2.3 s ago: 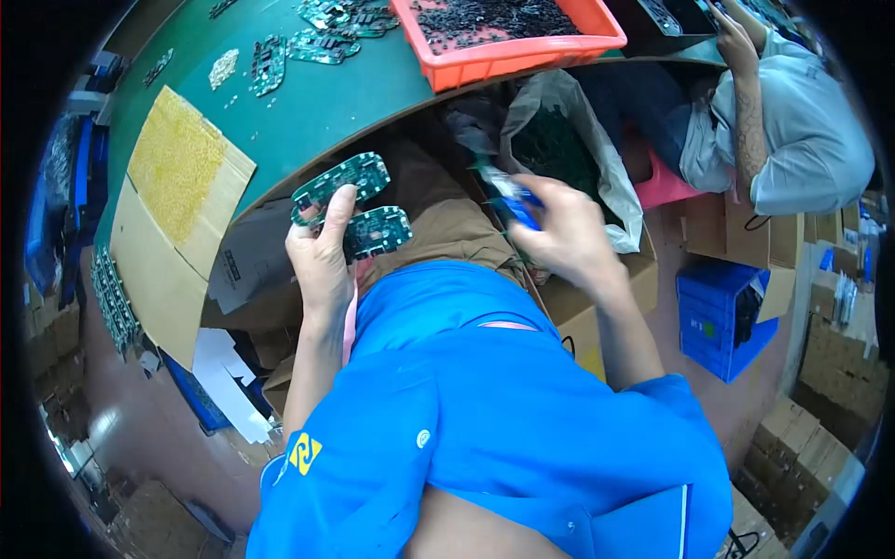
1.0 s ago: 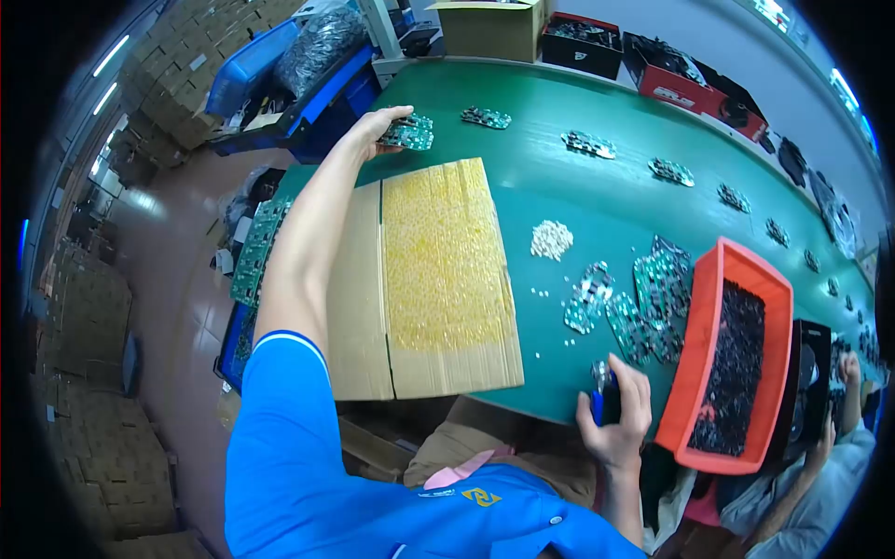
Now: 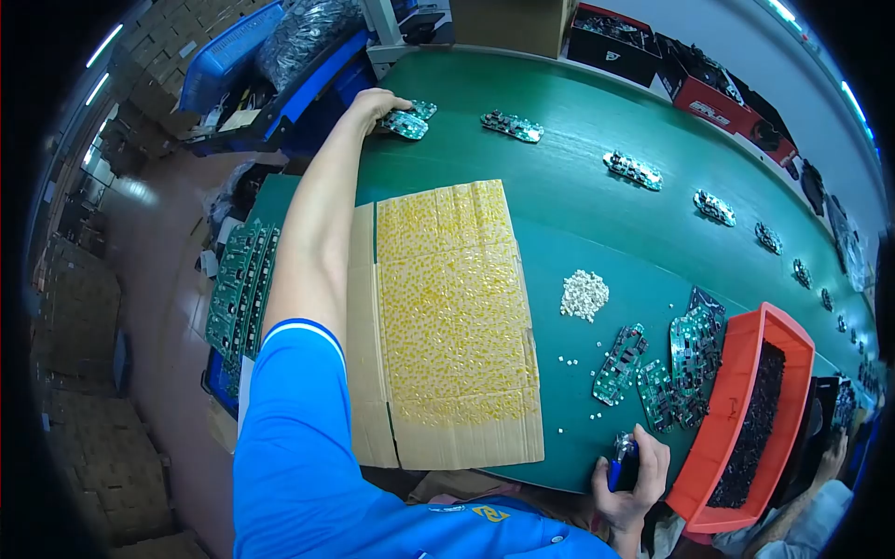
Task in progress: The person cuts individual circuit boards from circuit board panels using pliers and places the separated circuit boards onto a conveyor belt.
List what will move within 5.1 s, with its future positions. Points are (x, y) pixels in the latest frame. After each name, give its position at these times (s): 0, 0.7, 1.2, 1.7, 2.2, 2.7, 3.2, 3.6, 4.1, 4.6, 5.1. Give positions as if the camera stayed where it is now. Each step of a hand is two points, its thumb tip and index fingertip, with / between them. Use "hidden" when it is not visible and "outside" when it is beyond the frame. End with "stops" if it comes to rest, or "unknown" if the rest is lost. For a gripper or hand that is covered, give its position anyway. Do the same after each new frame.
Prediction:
blue-handled cutting pliers: (620, 461) (620, 470) (630, 488) (633, 534) (591, 541) (604, 546) (577, 555) (560, 551) (522, 558) (522, 551) (519, 550)
green four-board circuit panel: hidden hidden (216, 386) (233, 300) (212, 302) outside outside (442, 557) (427, 540) (429, 530) (429, 523)
small green circuit board: (401, 126) (565, 311) (697, 307) (650, 395) stops
left hand: (408, 105)/(395, 100) (602, 289)/(610, 279) (700, 316)/(697, 275) (248, 268)/(210, 246) (245, 303)/(194, 238) outside/(545, 542) outside outside/(460, 530) (448, 555)/(450, 539) (456, 554)/(453, 532) (455, 549)/(453, 525)
right hand: (604, 466)/(636, 428) (597, 475)/(632, 447) (607, 490)/(643, 468) (674, 529)/(624, 503) outside/(579, 510) (582, 554)/(582, 521) (553, 558)/(555, 543) outside/(558, 537) outside/(518, 543) (535, 557)/(518, 536) (533, 555)/(519, 534)

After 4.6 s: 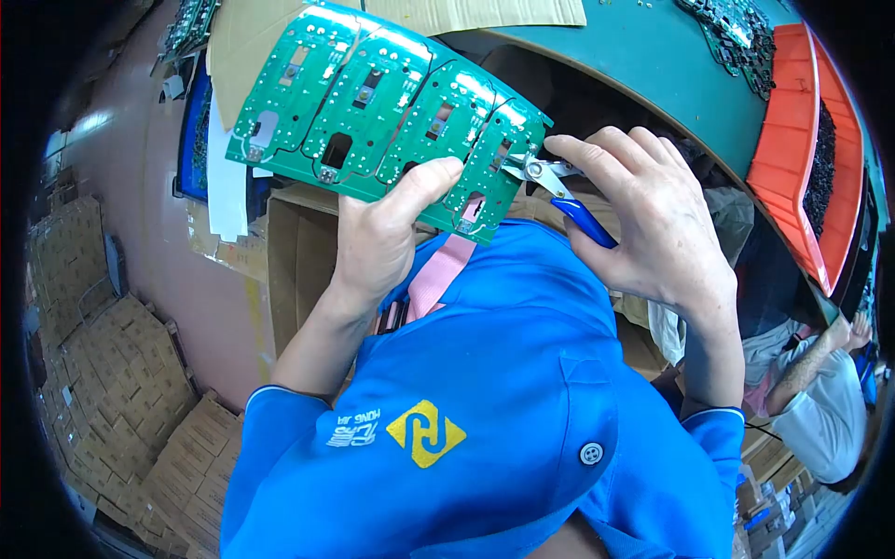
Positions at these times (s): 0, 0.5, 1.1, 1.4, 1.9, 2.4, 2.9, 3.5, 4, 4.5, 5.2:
blue-handled cutting pliers: (562, 191) (557, 186) (559, 191) (562, 193) (563, 194) (558, 194) (529, 170) (546, 20) outside outside (493, 89)
green four-board circuit panel: (396, 115) (399, 109) (404, 109) (407, 110) (404, 110) (397, 111) (355, 110) (367, 109) (360, 101) (351, 99) (349, 98)
left hand: (446, 177)/(439, 122) (444, 174)/(439, 116) (456, 164)/(458, 129) (457, 169)/(460, 134) (452, 170)/(446, 121) (453, 166)/(452, 135) (417, 154)/(407, 110) (418, 141)/(409, 100) (394, 127)/(390, 95) (385, 124)/(378, 88) (400, 127)/(387, 84)
right hand: (582, 215)/(555, 145) (580, 208)/(556, 140) (589, 220)/(566, 153) (590, 233)/(566, 162) (592, 222)/(564, 149) (580, 219)/(566, 152) (560, 210)/(537, 137) (578, 60)/outside (531, 10)/outside (512, 4)/outside (521, 132)/(492, 59)

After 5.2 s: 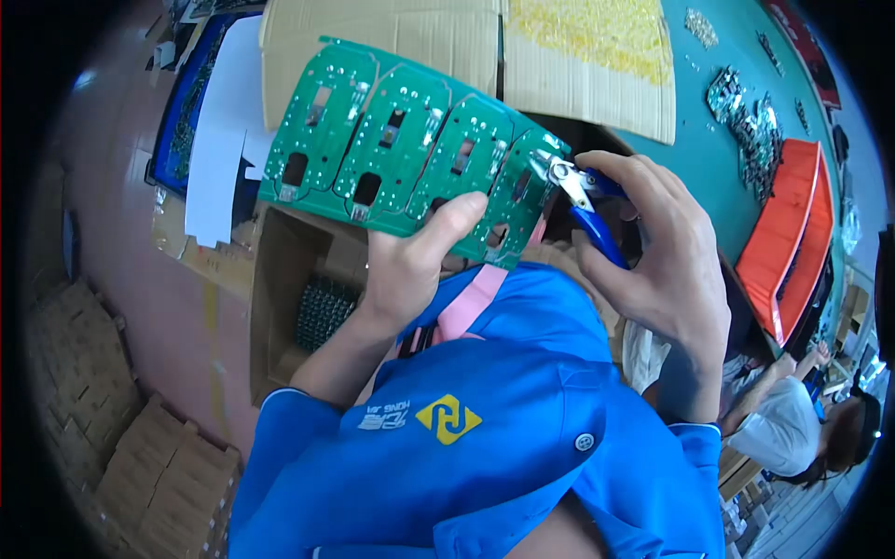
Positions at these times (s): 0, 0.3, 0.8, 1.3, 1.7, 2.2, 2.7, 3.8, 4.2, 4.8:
blue-handled cutting pliers: (578, 194) (549, 235) (544, 243) (538, 243) (541, 241) (537, 244) (536, 246) (574, 78) (560, 70) (566, 113)
green four-board circuit panel: (417, 151) (428, 177) (449, 190) (444, 188) (444, 189) (442, 188) (439, 187) (423, 169) (416, 166) (414, 177)
left hand: (472, 202)/(459, 145) (483, 230)/(472, 163) (500, 251)/(499, 195) (495, 250)/(500, 198) (494, 252)/(493, 189) unknown
right hand: (591, 242)/(587, 165) (572, 274)/(563, 201) (569, 277)/(561, 209) (558, 275)/(556, 213) (561, 282)/(556, 224) (565, 278)/(557, 216) (560, 279)/(553, 217) (602, 111)/(595, 64) (588, 100)/(586, 63) (586, 166)/(581, 99)

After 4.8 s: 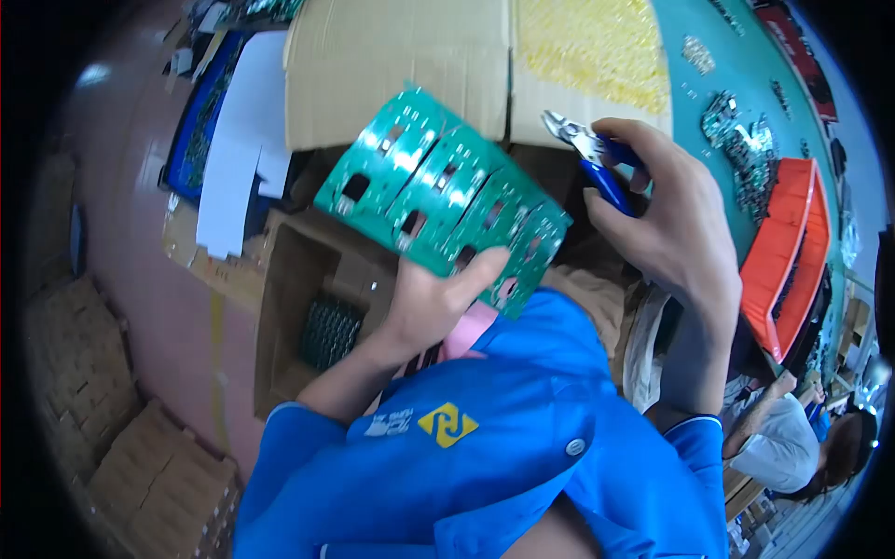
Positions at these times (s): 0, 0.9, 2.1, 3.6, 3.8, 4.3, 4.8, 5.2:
blue-handled cutting pliers: (592, 152) (566, 252) (568, 252) (573, 257) (573, 254) (621, 185) (597, 115) (579, 106)
green four-board circuit panel: (454, 204) (506, 234) (506, 234) (508, 229) (508, 227) (501, 218) (483, 210) (480, 210)
left hand: (494, 253)/(489, 201) (546, 295)/(545, 237) (543, 294)/(546, 242) (542, 292)/(546, 238) (547, 288)/(548, 231) (536, 277)/(534, 221) (521, 272)/(518, 217) (517, 271)/(513, 218)
right hand: (607, 200)/(604, 141) (583, 288)/(583, 228) (590, 284)/(586, 228) (591, 294)/(591, 239) (593, 290)/(592, 234) (634, 221)/(641, 163) (621, 150)/(616, 103) (605, 136)/(600, 95)

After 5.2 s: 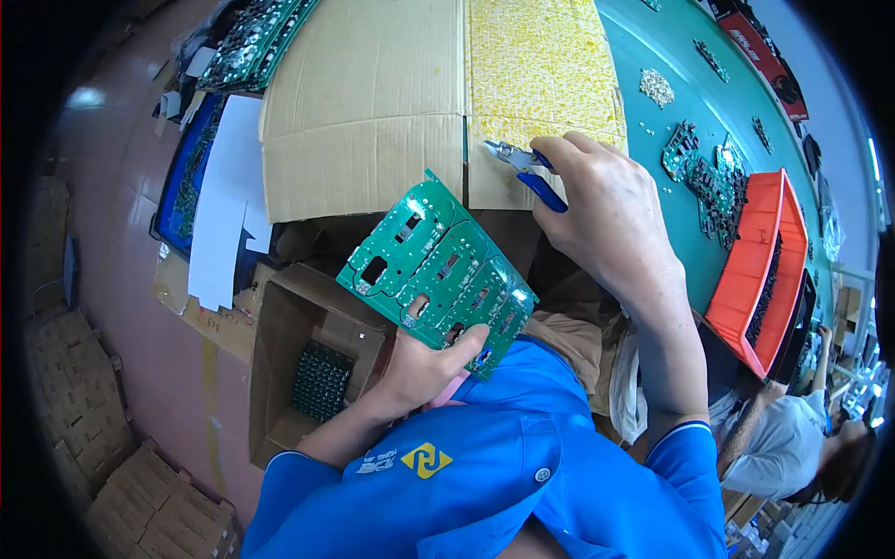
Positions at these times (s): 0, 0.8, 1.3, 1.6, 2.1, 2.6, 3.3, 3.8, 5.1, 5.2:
blue-handled cutting pliers: (529, 168) (506, 294) (514, 298) (517, 294) (506, 290) (503, 285) (537, 184) (512, 164) (632, 352) (635, 354)
green four-board circuit panel: (442, 277) (455, 299) (476, 305) (476, 300) (465, 294) (467, 295) (455, 285) (447, 278) (565, 352) (571, 356)
left hand: (480, 331)/(473, 282) (478, 341)/(487, 301) (498, 347)/(503, 305) (497, 343)/(500, 303) (490, 335)/(497, 298) (491, 332)/(495, 296) (472, 325)/(475, 285) (467, 321)/(470, 279) (549, 385)/(567, 318) (551, 385)/(571, 321)
right hand: (556, 195)/(549, 154) (523, 329)/(516, 266) (537, 327)/(531, 271) (541, 329)/(532, 273) (534, 320)/(523, 265) (533, 314)/(520, 263) (557, 222)/(553, 172) (538, 188)/(542, 172) (614, 382)/(608, 335) (620, 383)/(611, 340)

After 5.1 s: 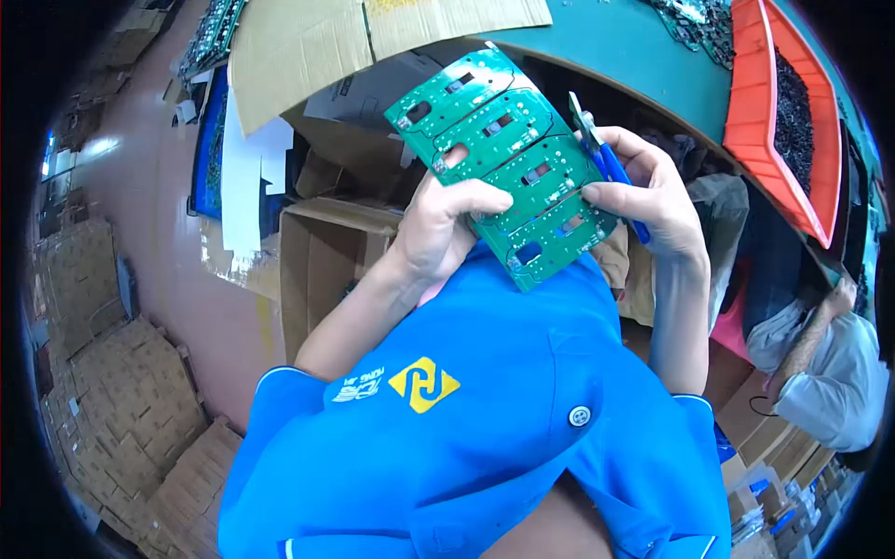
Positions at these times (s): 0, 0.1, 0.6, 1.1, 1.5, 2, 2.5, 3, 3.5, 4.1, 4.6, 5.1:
blue-handled cutting pliers: (603, 157) (609, 160) (648, 172) (675, 210) (591, 211) (565, 196) (562, 171) (581, 176) (597, 181) (599, 166) (612, 187) (749, 204)
green four-board circuit panel: (509, 165) (518, 169) (559, 170) (516, 121) (489, 191) (493, 185) (489, 165) (497, 162) (502, 164) (500, 158) (495, 159) (602, 151)
left hand: (495, 206)/(510, 133) (497, 204)/(517, 137) (467, 163)/(481, 99) (517, 179)/(536, 153) (447, 201)/(476, 179) (441, 185)/(475, 172) (438, 168)/(474, 153) (451, 174)/(482, 153) (477, 172)/(508, 158) (496, 173)/(517, 150) (489, 193)/(499, 159) (612, 208)/(622, 153)
right hand: (585, 194)/(568, 144) (596, 198)/(574, 150) (638, 197)/(608, 161) (678, 213)/(641, 179) (576, 222)/(556, 200) (567, 178)/(539, 184) (559, 161)/(535, 168) (578, 170)/(553, 174) (599, 166)/(570, 162) (599, 159)/(582, 152) (594, 211)/(582, 169) (720, 222)/(736, 159)

